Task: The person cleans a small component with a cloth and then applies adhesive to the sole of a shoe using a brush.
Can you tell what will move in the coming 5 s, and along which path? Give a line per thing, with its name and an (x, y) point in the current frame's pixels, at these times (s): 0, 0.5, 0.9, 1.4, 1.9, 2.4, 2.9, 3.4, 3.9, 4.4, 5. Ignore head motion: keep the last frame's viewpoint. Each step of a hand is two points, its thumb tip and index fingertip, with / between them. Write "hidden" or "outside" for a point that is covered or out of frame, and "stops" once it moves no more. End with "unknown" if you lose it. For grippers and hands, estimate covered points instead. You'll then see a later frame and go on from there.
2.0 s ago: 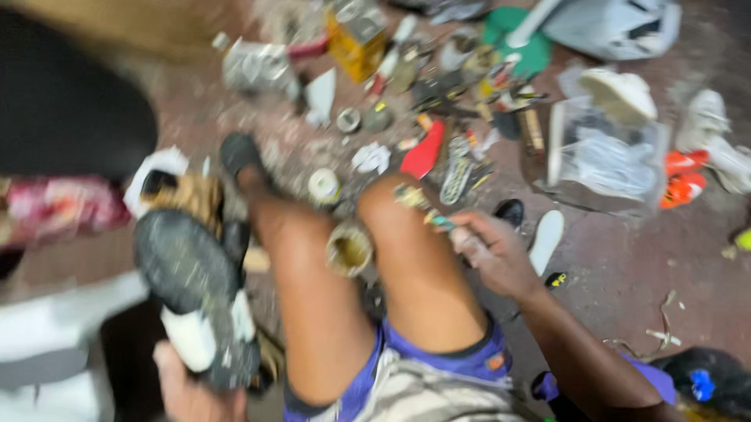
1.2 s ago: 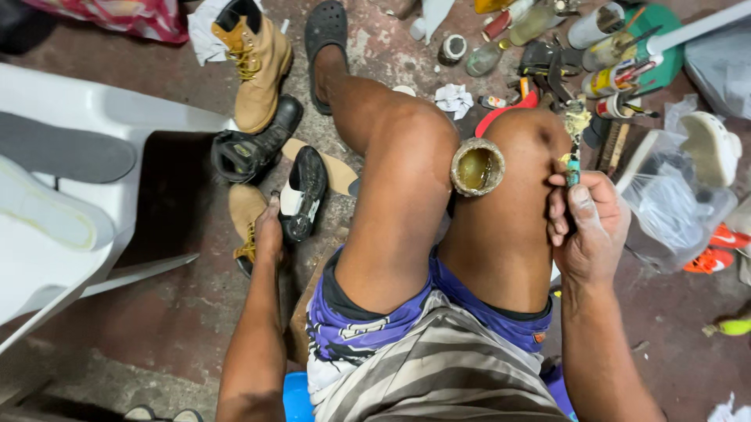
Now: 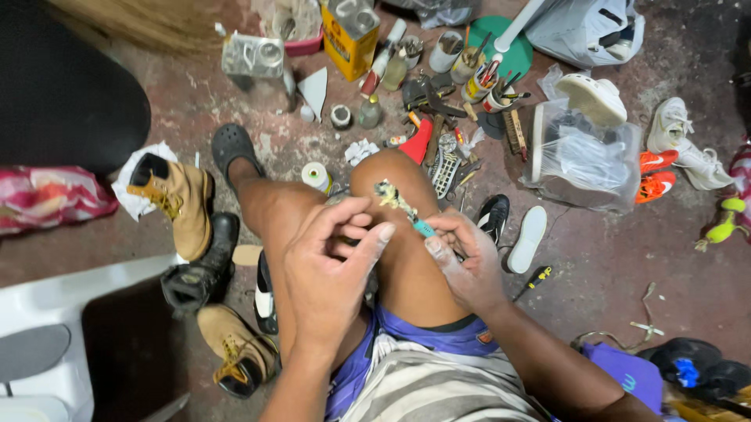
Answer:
teal-handled glue toothbrush: (419, 223) (447, 224) (551, 185) (534, 235) (397, 153) (393, 136) (551, 186) (505, 211) (483, 230) (486, 240) (503, 243)
crumpled white cloth: (360, 151) (360, 151) (360, 151) (360, 151) (360, 151) (375, 155) (480, 197) (464, 193) (458, 194) (453, 210) (411, 184)
left hand: (381, 228)/(364, 204) (424, 196)/(420, 192) (436, 189)/(428, 180) (445, 221)/(436, 228) (483, 256)/(461, 221) (480, 226)/(466, 196) (506, 204)/(486, 155) (481, 196)/(490, 170) (495, 187)/(490, 184) (507, 182)/(495, 195) (448, 154)/(462, 164)
right hand: (428, 243)/(425, 227) (457, 248)/(456, 229) (559, 209)/(536, 202) (519, 231)/(508, 232) (392, 158)/(394, 149) (388, 148)/(391, 144) (515, 198)/(514, 198) (509, 221)/(494, 229) (488, 238)/(473, 250) (499, 251)/(479, 269) (515, 254)/(491, 269)

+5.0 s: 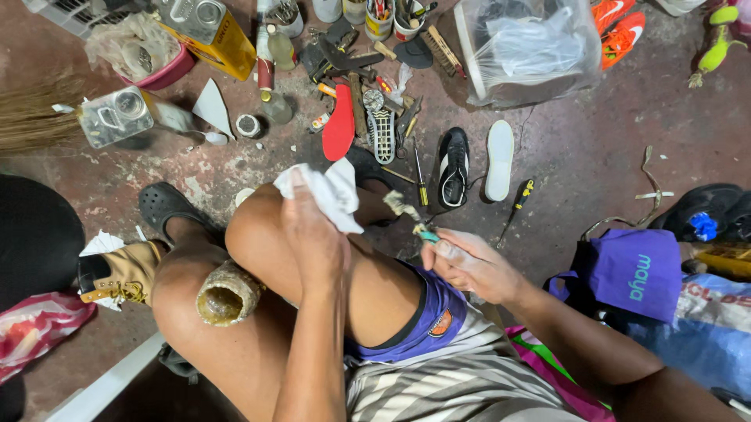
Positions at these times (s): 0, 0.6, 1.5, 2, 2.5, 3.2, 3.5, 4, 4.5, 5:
teal-handled glue toothbrush: (425, 232) (415, 228) (426, 219) (415, 229) (406, 211) (415, 202) (417, 200) (394, 225) (419, 179) (399, 226)
crumpled white cloth: (325, 193) (376, 201) (371, 198) (367, 206) (360, 192) (396, 207) (378, 191) (362, 201) (396, 216) (366, 189)
left hand: (312, 176)/(333, 177) (376, 190)/(385, 187) (337, 184)/(369, 175) (358, 185)/(372, 188) (319, 195)/(364, 189) (406, 210)/(392, 212) (350, 188)/(383, 191) (362, 193)/(361, 204) (383, 208)/(385, 205) (360, 194)/(365, 189)
right hand: (438, 242)/(426, 262) (427, 240)/(419, 249) (446, 224)/(438, 223) (432, 245)/(430, 233) (421, 226)/(411, 224) (422, 225)/(417, 224) (439, 209)/(417, 214) (411, 236)/(397, 238) (427, 205)/(426, 187) (419, 234)/(406, 232)

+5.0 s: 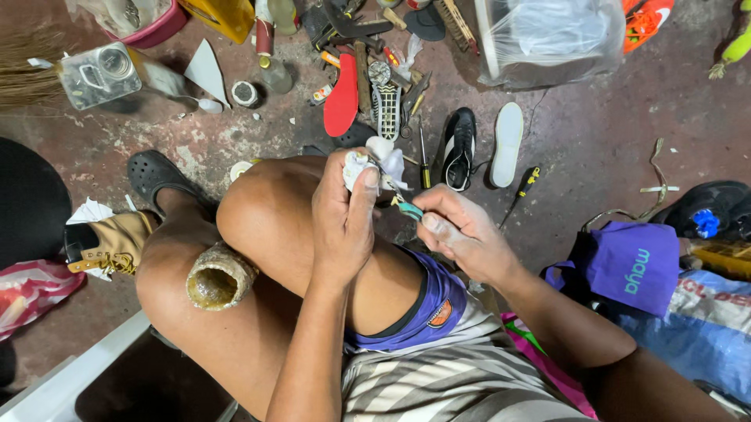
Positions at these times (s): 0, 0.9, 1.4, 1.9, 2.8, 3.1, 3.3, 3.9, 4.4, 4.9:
teal-handled glue toothbrush: (406, 206) (407, 178) (398, 193) (409, 185) (402, 190) (402, 199) (426, 192) (503, 84) (438, 77) (346, 158)
crumpled white cloth: (374, 166) (366, 171) (368, 173) (363, 166) (350, 144) (344, 148) (343, 150) (472, 95) (409, 115) (409, 115)
left hand: (368, 171)/(372, 166) (381, 176)/(371, 158) (364, 169)/(364, 167) (317, 167)/(344, 146) (347, 167)/(337, 142) (340, 162)/(331, 142) (333, 157)/(332, 138) (410, 248)/(413, 234) outside (273, 322)/(264, 317)
right hand: (427, 216)/(413, 213) (415, 192)/(403, 177) (412, 207)/(401, 192) (423, 198)/(408, 187) (415, 204)/(409, 185) (418, 212)/(400, 206) (432, 204)/(412, 193) (479, 106)/(490, 102) (434, 91)/(432, 92) (352, 184)/(355, 173)

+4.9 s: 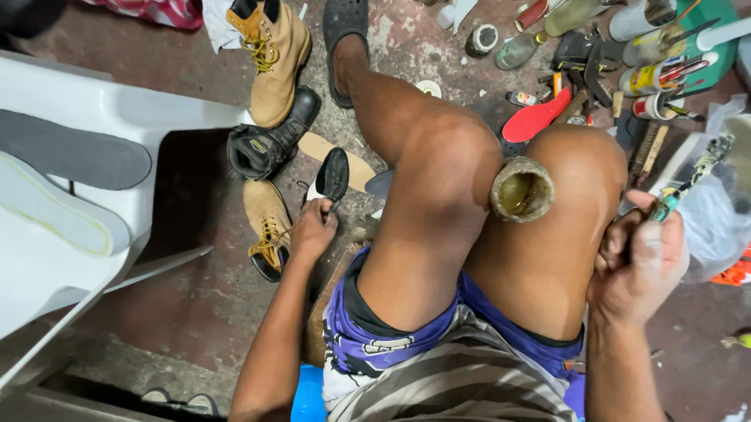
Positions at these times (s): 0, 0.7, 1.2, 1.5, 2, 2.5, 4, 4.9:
black and white shoe with stripped sole: (327, 183) (326, 188) (277, 180) (295, 185) (327, 180) (424, 148) (483, 172) (467, 172)
teal-handled glue toothbrush: (669, 202) (662, 174) (553, 215) (566, 213) (585, 210) (629, 279) (560, 248) (544, 242)
left hand: (331, 216)/(326, 205) (330, 190)/(307, 187) (254, 223)/(263, 176) (260, 242)/(273, 169) (270, 226)/(318, 168) (357, 183)/(391, 125) (412, 202)/(435, 154) (400, 197)/(427, 149)
right hand: (659, 227)/(639, 214) (673, 203)/(650, 182) (607, 275)/(593, 249) (500, 207)/(512, 207) (633, 222)/(608, 192) (671, 292)/(636, 272) (546, 269)/(515, 247) (576, 263)/(574, 240)

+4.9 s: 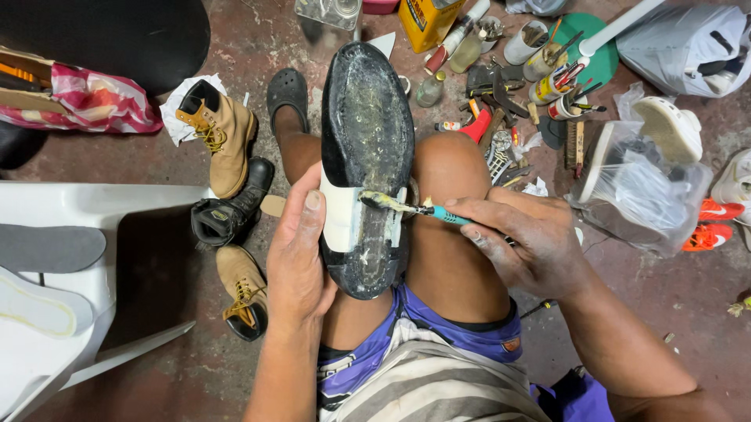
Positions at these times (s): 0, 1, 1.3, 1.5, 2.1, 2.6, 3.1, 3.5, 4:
black and white shoe with stripped sole: (365, 171) (365, 168) (360, 168) (361, 170) (353, 172) (355, 167) (346, 157) (338, 155) (290, 170)
teal-handled glue toothbrush: (437, 212) (425, 212) (427, 231) (424, 201) (414, 224) (413, 203) (401, 209) (391, 237) (456, 200)
left hand: (314, 196)/(335, 162) (314, 196)/(330, 163) (309, 197)/(326, 165) (309, 197)/(326, 166) (303, 195)/(324, 164) (303, 193)/(323, 162) (293, 180)/(317, 147) (286, 181)/(306, 151) (254, 222)/(268, 168)
right hand: (465, 224)/(454, 204) (457, 220)/(442, 203) (460, 236)/(441, 219) (456, 213)/(443, 193) (448, 228)/(427, 210) (445, 210)/(428, 193) (438, 217)/(417, 198) (423, 239)/(402, 228) (487, 219)/(495, 209)

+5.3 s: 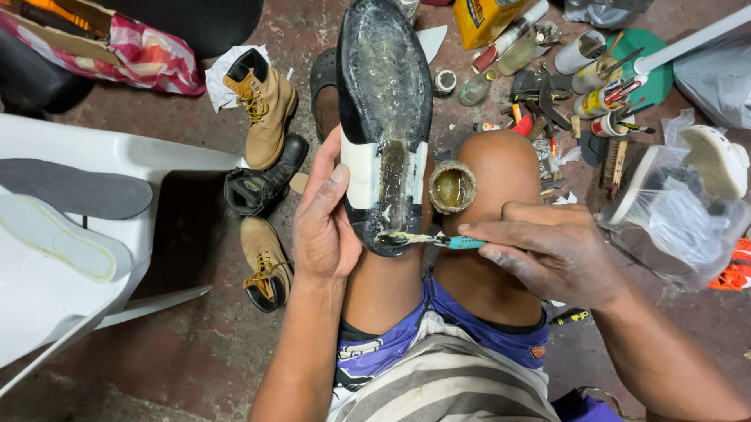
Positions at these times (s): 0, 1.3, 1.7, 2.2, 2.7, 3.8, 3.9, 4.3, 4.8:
black and white shoe with stripped sole: (385, 127) (379, 134) (368, 137) (362, 132) (358, 128) (348, 138) (346, 141) (345, 141) (361, 141)
teal-handled glue toothbrush: (454, 241) (435, 196) (430, 231) (435, 230) (428, 240) (442, 223) (438, 243) (436, 242) (420, 222)
left hand: (340, 171)/(352, 123) (334, 168)/(350, 126) (329, 166)/(345, 123) (319, 161)/(331, 120) (317, 160)/(328, 120) (311, 168)/(322, 125) (310, 170)/(322, 126) (311, 170)/(323, 124) (322, 176)/(328, 126)
right hand: (485, 249)/(469, 227) (466, 202)/(454, 182) (465, 232)/(447, 216) (473, 233)/(454, 215) (463, 255)/(443, 230) (487, 243)/(458, 223) (493, 267)/(454, 239) (485, 265)/(452, 239) (457, 239)/(436, 220)

